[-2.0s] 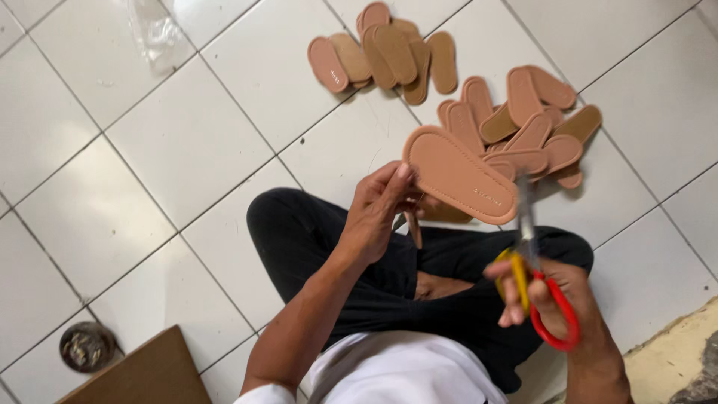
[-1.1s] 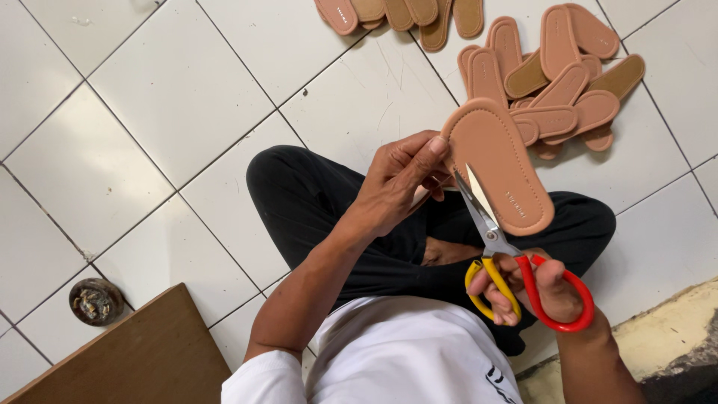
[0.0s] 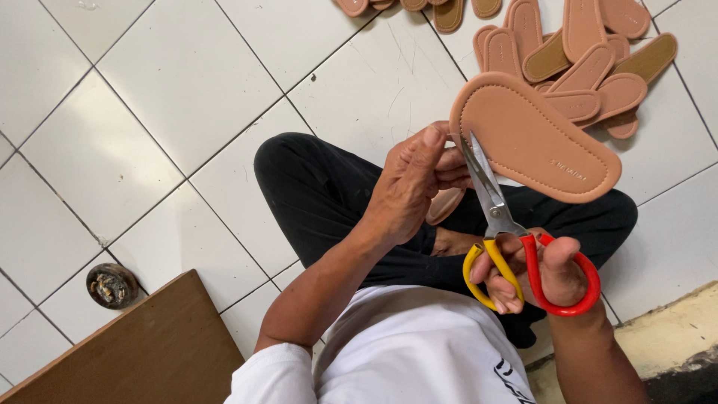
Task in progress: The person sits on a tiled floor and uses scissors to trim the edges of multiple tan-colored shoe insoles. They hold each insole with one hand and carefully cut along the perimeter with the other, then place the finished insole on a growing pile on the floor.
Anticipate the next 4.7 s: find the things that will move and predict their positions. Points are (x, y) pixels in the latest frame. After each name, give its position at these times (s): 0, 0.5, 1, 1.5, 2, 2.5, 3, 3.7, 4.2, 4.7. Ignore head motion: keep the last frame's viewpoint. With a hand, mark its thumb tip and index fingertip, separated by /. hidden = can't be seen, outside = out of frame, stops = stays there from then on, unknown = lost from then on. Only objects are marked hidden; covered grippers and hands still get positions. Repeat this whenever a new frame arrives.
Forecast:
scissors with red and yellow handles: (506, 230) (509, 226) (679, 171) (545, 170) (551, 222) (529, 171) (453, 211) (535, 265) (525, 260) (518, 253)
pink and tan insole: (532, 137) (528, 128) (560, 146) (518, 178) (509, 166) (457, 155) outside stops
pink and tan insole: hidden hidden hidden hidden (441, 225) (403, 217) (423, 196) (501, 153) (506, 164) (509, 159)
left hand: (433, 130)/(476, 138) (444, 132)/(473, 127) (461, 150)/(474, 108) (487, 185)/(500, 186) (474, 155)/(481, 169) (431, 145)/(442, 156) (400, 118)/(415, 120) (439, 132)/(468, 142) (451, 139)/(476, 153) (449, 135)/(475, 146)
right hand: (581, 240)/(478, 275) (562, 241)/(488, 273) (599, 182)/(606, 205) (545, 182)/(514, 196) (592, 240)/(518, 250) (491, 191)/(497, 195) (427, 203)/(450, 194) (605, 312)/(498, 278) (593, 290)/(493, 299) (584, 290)/(495, 294)

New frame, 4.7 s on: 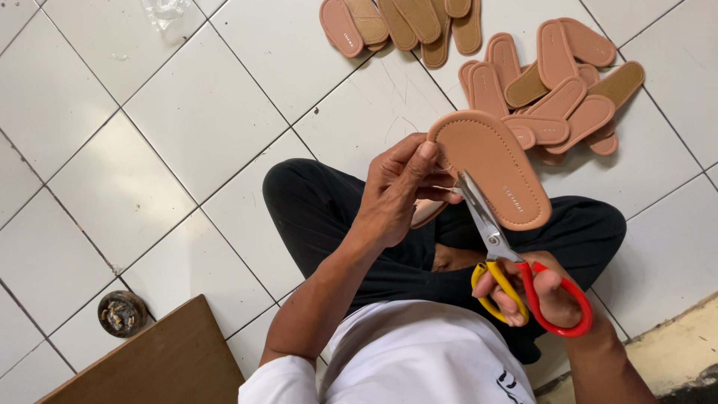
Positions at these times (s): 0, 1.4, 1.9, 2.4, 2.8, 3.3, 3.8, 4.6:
scissors with red and yellow handles: (503, 251) (586, 169) (543, 233) (511, 225) (512, 198) (450, 187) (628, 174) (515, 255)
pink and tan insole: (489, 168) (496, 171) (457, 160) (442, 159) (436, 166) (394, 23) stops
pink and tan insole: hidden (438, 238) (411, 234) (398, 236) (392, 239) (390, 215) (512, 173) (495, 169)
left hand: (429, 144)/(452, 153) (467, 189)/(473, 190) (446, 157)/(453, 169) (434, 153)/(435, 167) (417, 161)/(418, 175) (360, 130)/(371, 135) (442, 155)/(473, 163) (436, 143)/(458, 154)
right hand: (561, 278)/(487, 295) (557, 193)/(544, 205) (563, 263)/(502, 240) (525, 247)/(492, 250) (486, 222)/(494, 210) (420, 216)/(432, 207) (557, 193)/(578, 187) (585, 272)/(497, 300)

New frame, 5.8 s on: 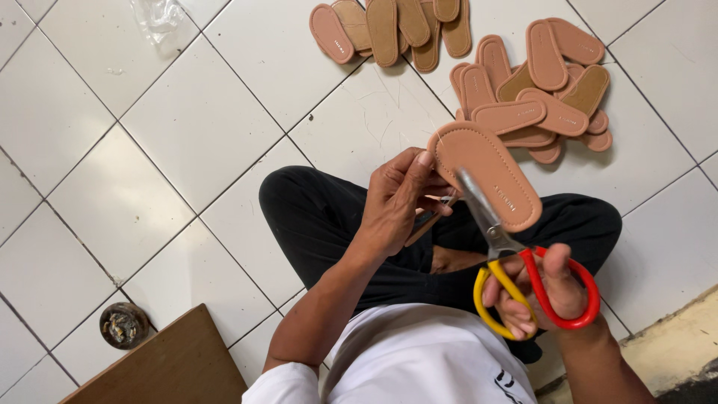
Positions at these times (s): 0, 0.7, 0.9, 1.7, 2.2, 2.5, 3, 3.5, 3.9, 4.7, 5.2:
scissors with red and yellow handles: (504, 245) (574, 182) (539, 237) (511, 252) (633, 187) (664, 172) (535, 175) (516, 225) (507, 198) (557, 178) (511, 255)
pink and tan insole: (485, 175) (487, 185) (472, 141) (479, 131) (524, 177) (538, 164) (501, 173) (475, 162) (465, 171) (437, 32) (437, 32)
pink and tan insole: hidden hidden hidden hidden (464, 200) (463, 207) (461, 220) (449, 225) (437, 231) (490, 180) (474, 164)
left hand: (422, 157)/(447, 166) (426, 155)/(451, 166) (405, 142)/(430, 151) (405, 155)/(428, 150) (372, 150)/(368, 119) (471, 191)/(484, 182) (464, 178)/(475, 176) (449, 170)/(456, 182) (435, 177)/(446, 186) (418, 164)/(450, 164) (415, 149)/(441, 157)
right hand: (571, 252)/(493, 296) (533, 211)/(535, 205) (587, 274)/(489, 261) (558, 277)/(488, 284) (571, 190)/(568, 208) (590, 185)/(575, 200) (542, 196)/(506, 205) (562, 245)/(496, 261) (481, 221)/(486, 210) (519, 185)/(533, 177) (582, 276)/(488, 293)

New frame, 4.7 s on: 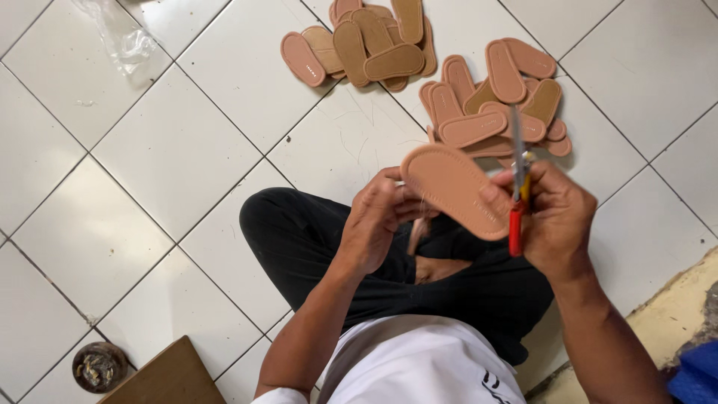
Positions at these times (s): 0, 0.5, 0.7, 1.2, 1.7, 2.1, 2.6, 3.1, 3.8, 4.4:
scissors with red and yellow handles: (519, 185) (486, 260) (480, 259) (474, 256) (469, 256) (480, 260) (531, 189) (502, 254) (503, 114) (490, 247)
pink and tan insole: (458, 191) (443, 178) (444, 181) (446, 185) (452, 186) (450, 186) (458, 202) (427, 181) (426, 103) (361, 64)
pink and tan insole: hidden hidden hidden hidden hidden hidden hidden (392, 249) (383, 251) (456, 262)
left hand: (391, 180)/(421, 178) (387, 166)/(412, 172) (388, 168)/(412, 175) (390, 173)/(415, 176) (394, 174)/(417, 178) (391, 174)/(415, 176) (437, 209)/(446, 202) (426, 180)/(433, 193) (389, 191)/(399, 197) (397, 244)/(439, 241)
right hand: (486, 193)/(498, 185) (549, 275)/(468, 299) (542, 269)/(471, 305) (534, 268)/(467, 303) (529, 271)/(469, 303) (532, 277)/(477, 300) (513, 217)/(515, 239) (542, 276)/(491, 276) (476, 137)/(476, 159) (462, 260)/(480, 246)

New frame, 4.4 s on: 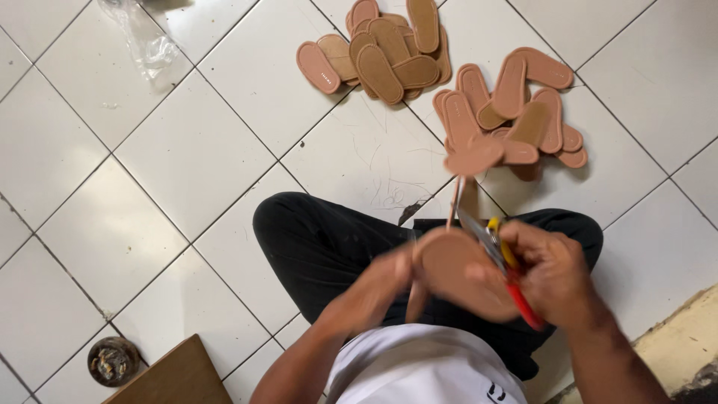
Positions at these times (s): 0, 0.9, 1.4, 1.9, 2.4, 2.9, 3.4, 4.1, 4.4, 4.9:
scissors with red and yellow handles: (500, 258) (467, 275) (459, 271) (461, 271) (453, 264) (545, 203) (527, 192) (488, 251) (492, 214) (440, 240)
pink and tan insole: (466, 273) (437, 197) (437, 195) (441, 183) (444, 186) (465, 201) (463, 206) (432, 204) (429, 198) (366, 85)
pink and tan insole: hidden hidden hidden hidden hidden hidden hidden (398, 272) (389, 267) (415, 229)
left hand: (408, 253)/(449, 250) (380, 184)/(406, 192) (378, 188)/(403, 197) (378, 188)/(403, 184) (381, 194)/(408, 193) (398, 197)/(419, 184) (437, 222)/(444, 219) (417, 204)/(425, 218) (399, 204)/(411, 211) (386, 176)/(399, 182)
right hand: (472, 270)/(491, 257) (522, 282)/(463, 322) (509, 287)/(454, 315) (517, 283)/(458, 321) (507, 270)/(453, 314) (508, 224)/(509, 234) (514, 216)/(517, 237) (531, 271)/(480, 284) (466, 226)/(474, 225) (421, 245)/(436, 228)

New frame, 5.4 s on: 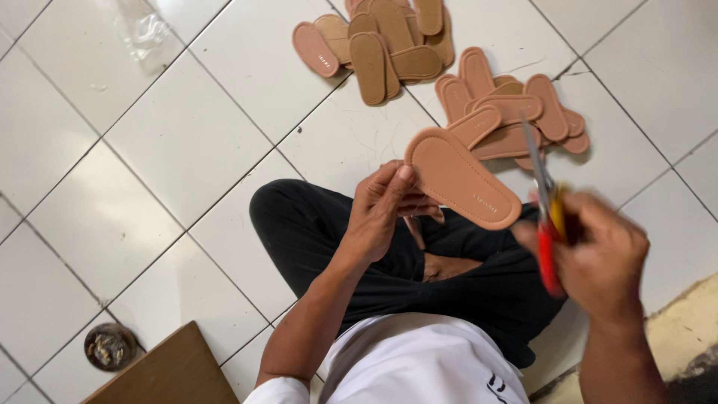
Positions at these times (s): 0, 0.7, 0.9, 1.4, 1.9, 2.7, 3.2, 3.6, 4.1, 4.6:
scissors with red and yellow handles: (546, 208) (477, 262) (475, 260) (472, 262) (476, 260) (465, 255) (571, 206) (559, 179) (514, 251) (513, 233)
pink and tan insole: (461, 177) (460, 182) (460, 181) (459, 176) (464, 177) (472, 181) (484, 198) (474, 183) (431, 194) (430, 198)
pink and tan insole: hidden (407, 237) (412, 237) (412, 237) (414, 240) (419, 243) (422, 233) (407, 238) (386, 245) (381, 257)
left hand: (406, 169)/(427, 176) (400, 172)/(423, 178) (398, 171)/(422, 177) (394, 172)/(417, 179) (399, 177)/(423, 175) (403, 182)/(427, 184) (404, 180)/(428, 168) (440, 215)/(450, 207) (404, 182)/(414, 191) (404, 191)/(409, 204)
right hand: (509, 230)/(536, 208) (537, 271)/(468, 308) (531, 276)/(466, 304) (529, 277)/(461, 307) (525, 275)/(467, 306) (521, 267)/(459, 300) (520, 222)/(525, 228) (524, 209)/(516, 226) (537, 279)/(482, 258) (502, 259)/(492, 247)

